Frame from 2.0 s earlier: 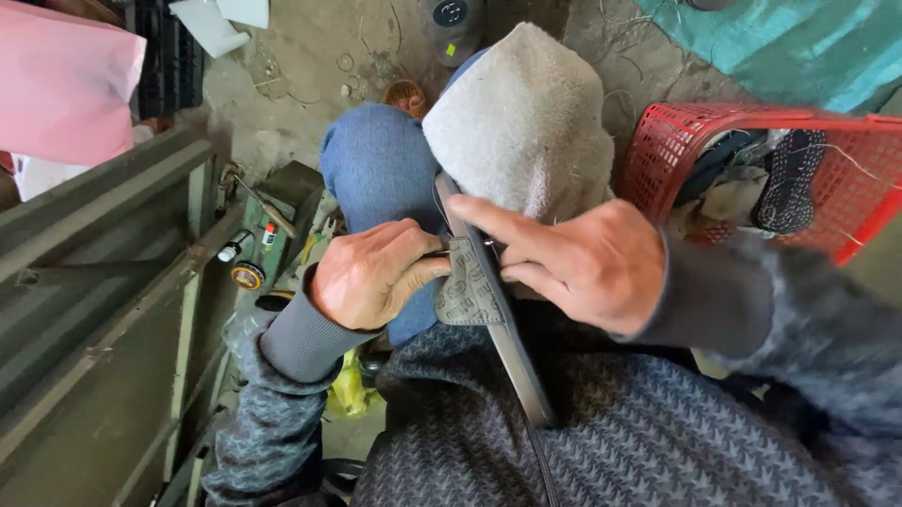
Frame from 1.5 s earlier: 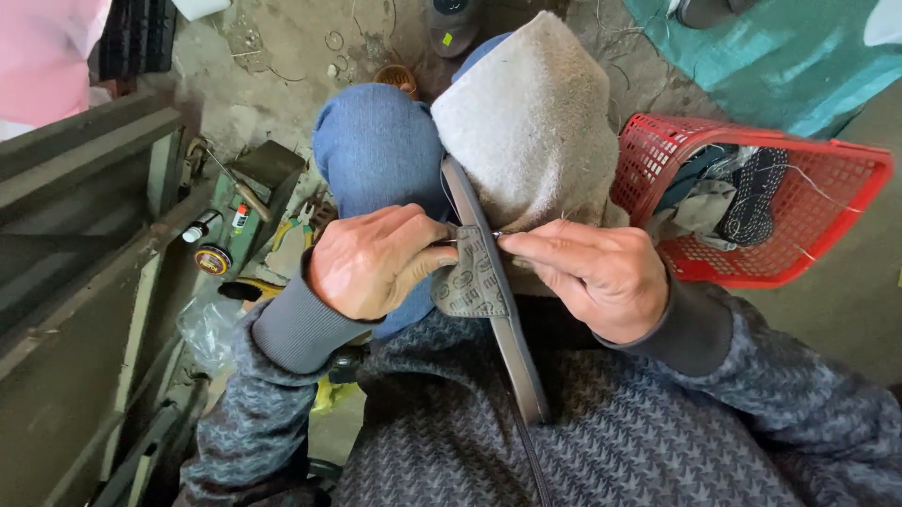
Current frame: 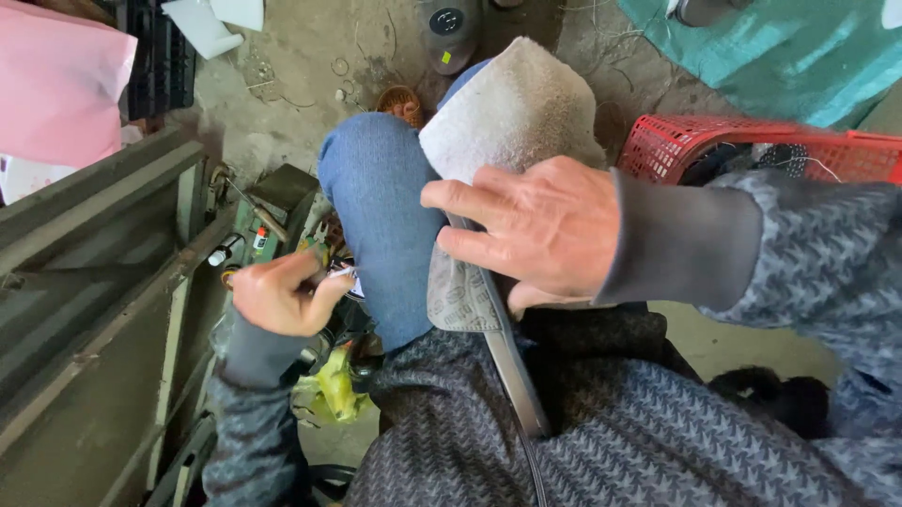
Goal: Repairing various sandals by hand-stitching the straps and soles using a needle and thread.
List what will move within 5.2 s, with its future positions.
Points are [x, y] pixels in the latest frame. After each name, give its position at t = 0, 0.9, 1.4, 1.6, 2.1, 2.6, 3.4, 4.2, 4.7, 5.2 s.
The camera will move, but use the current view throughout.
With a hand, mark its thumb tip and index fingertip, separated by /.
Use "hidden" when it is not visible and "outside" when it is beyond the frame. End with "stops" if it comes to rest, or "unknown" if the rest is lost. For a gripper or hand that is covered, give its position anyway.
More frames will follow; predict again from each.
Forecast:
taupe slide sandal with green sticker: [486, 310] [468, 314] [481, 303] [482, 301] [499, 301] [573, 280] [578, 274] [482, 268] [457, 277] [571, 264]
stitching awl: [321, 277] [379, 245] [400, 253] [398, 247] [424, 253] [425, 192] [417, 166] [317, 219] [269, 245] [452, 352]
black sewing thread: hidden [491, 280] [504, 313] [509, 324] [520, 351] [613, 254] hidden hidden [546, 193] [598, 203]
left hand: [354, 278]/[300, 297] [370, 235]/[343, 278] [411, 222]/[416, 219] [372, 219]/[384, 209] [416, 226]/[424, 215] [421, 195]/[418, 179] [424, 167]/[427, 168] [310, 250]/[327, 243] [276, 274]/[269, 254] [416, 396]/[436, 356]
right hand: [519, 313]/[459, 237] [610, 314]/[604, 344] [545, 345]/[486, 357] [521, 364]/[478, 367] [529, 343]/[504, 346] [562, 370]/[569, 249] [582, 367]/[616, 232] [819, 72]/[839, 145] [477, 334]/[450, 305] [519, 338]/[614, 260]

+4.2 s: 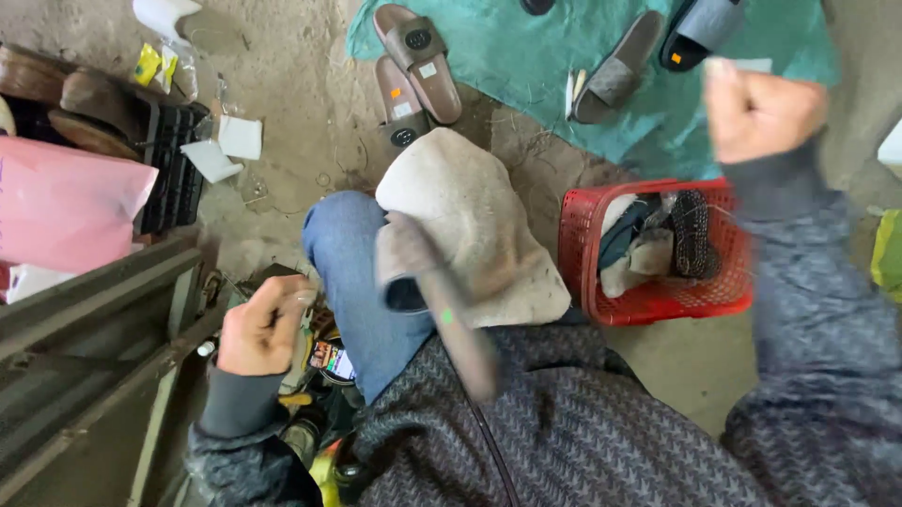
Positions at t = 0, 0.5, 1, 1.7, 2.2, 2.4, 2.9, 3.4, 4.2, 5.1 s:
taupe slide sandal with green sticker: [440, 304] [418, 310] [502, 278] [498, 283] [497, 275] [504, 272] [515, 259] [515, 259] [412, 352] [418, 331]
stitching awl: [297, 269] [257, 300] [405, 341] hidden hidden hidden hidden hidden [337, 331] [347, 286]
black sewing thread: hidden [462, 214] [493, 207] [507, 211] [504, 206] [504, 206] [511, 201] stops
left hand: [292, 301]/[306, 294] [263, 326]/[257, 307] [380, 388]/[392, 345] [409, 296]/[414, 262] [408, 288]/[416, 243] [408, 284]/[416, 244] [408, 266]/[415, 250] [425, 285]/[431, 257] [349, 324]/[348, 319] [373, 280]/[378, 278]
right hand: [633, 125]/[667, 168] [433, 343]/[404, 311] [464, 333]/[511, 246] [455, 334]/[509, 256] [460, 331]/[503, 241] [462, 328]/[504, 233] [472, 318]/[506, 221] [493, 301]/[514, 221] [443, 334]/[426, 289] [457, 304]/[436, 262]

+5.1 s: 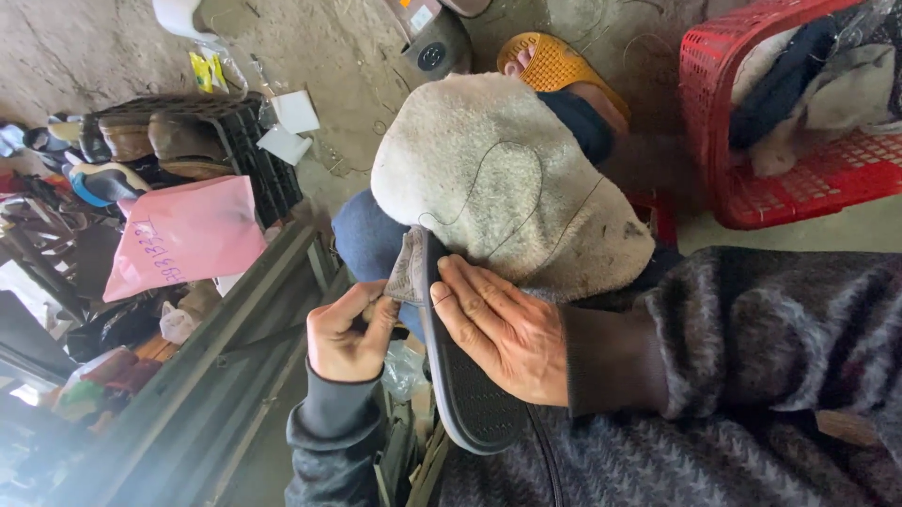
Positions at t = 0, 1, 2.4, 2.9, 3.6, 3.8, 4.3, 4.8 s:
taupe slide sandal with green sticker: [451, 342] [448, 345] [446, 328] [457, 322] [448, 326] [451, 321] stops
stitching awl: [366, 317] [376, 319] [375, 328] [386, 312] [392, 322] hidden hidden hidden
black sewing thread: [514, 197] [514, 197] [514, 197] [446, 238] [421, 253] [420, 251] [423, 260] [413, 263]
left hand: [393, 300]/[397, 297] [401, 298]/[409, 295] [385, 318]/[375, 299] [395, 314]/[380, 297] [395, 311]/[387, 294] [393, 306]/[392, 288] stops
right hand: [463, 338]/[427, 300] [460, 334]/[422, 300] [399, 245]/[409, 257] [428, 288]/[419, 288] [424, 254]/[403, 251] [431, 256]/[405, 250] [434, 261]/[409, 250] [429, 258]/[407, 267]

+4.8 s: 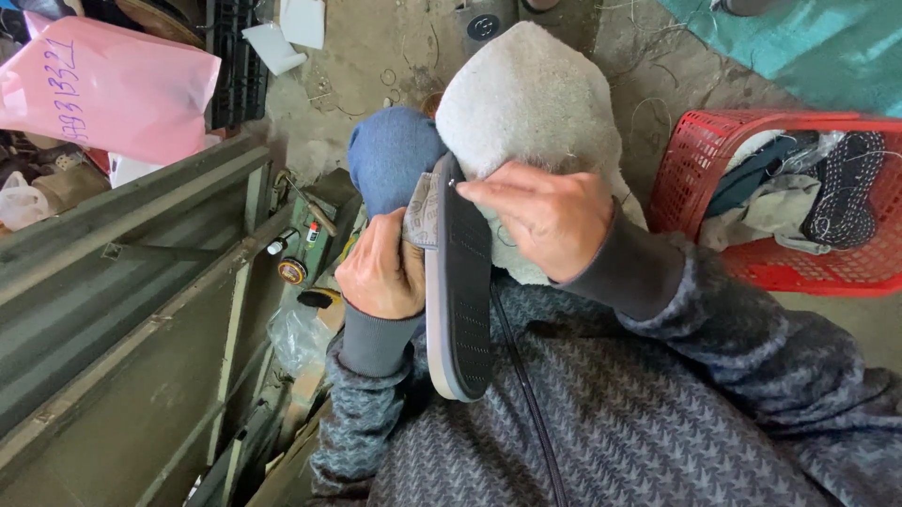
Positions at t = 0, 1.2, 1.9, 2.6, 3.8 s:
taupe slide sandal with green sticker: [455, 275] [461, 284] [454, 285] [435, 304] [515, 274]
stitching awl: hidden hidden [387, 292] [385, 302] [425, 297]
black sewing thread: [468, 190] [509, 228] [468, 205] [518, 206] [556, 190]
left hand: [408, 230]/[411, 220] [415, 242]/[419, 230] [411, 293]/[380, 304] [411, 299]/[379, 307] [444, 293]/[410, 308]
right hand: [491, 189]/[462, 191] [493, 175]/[472, 188] [475, 223]/[463, 187] [495, 288]/[497, 243] [463, 328]/[438, 294]

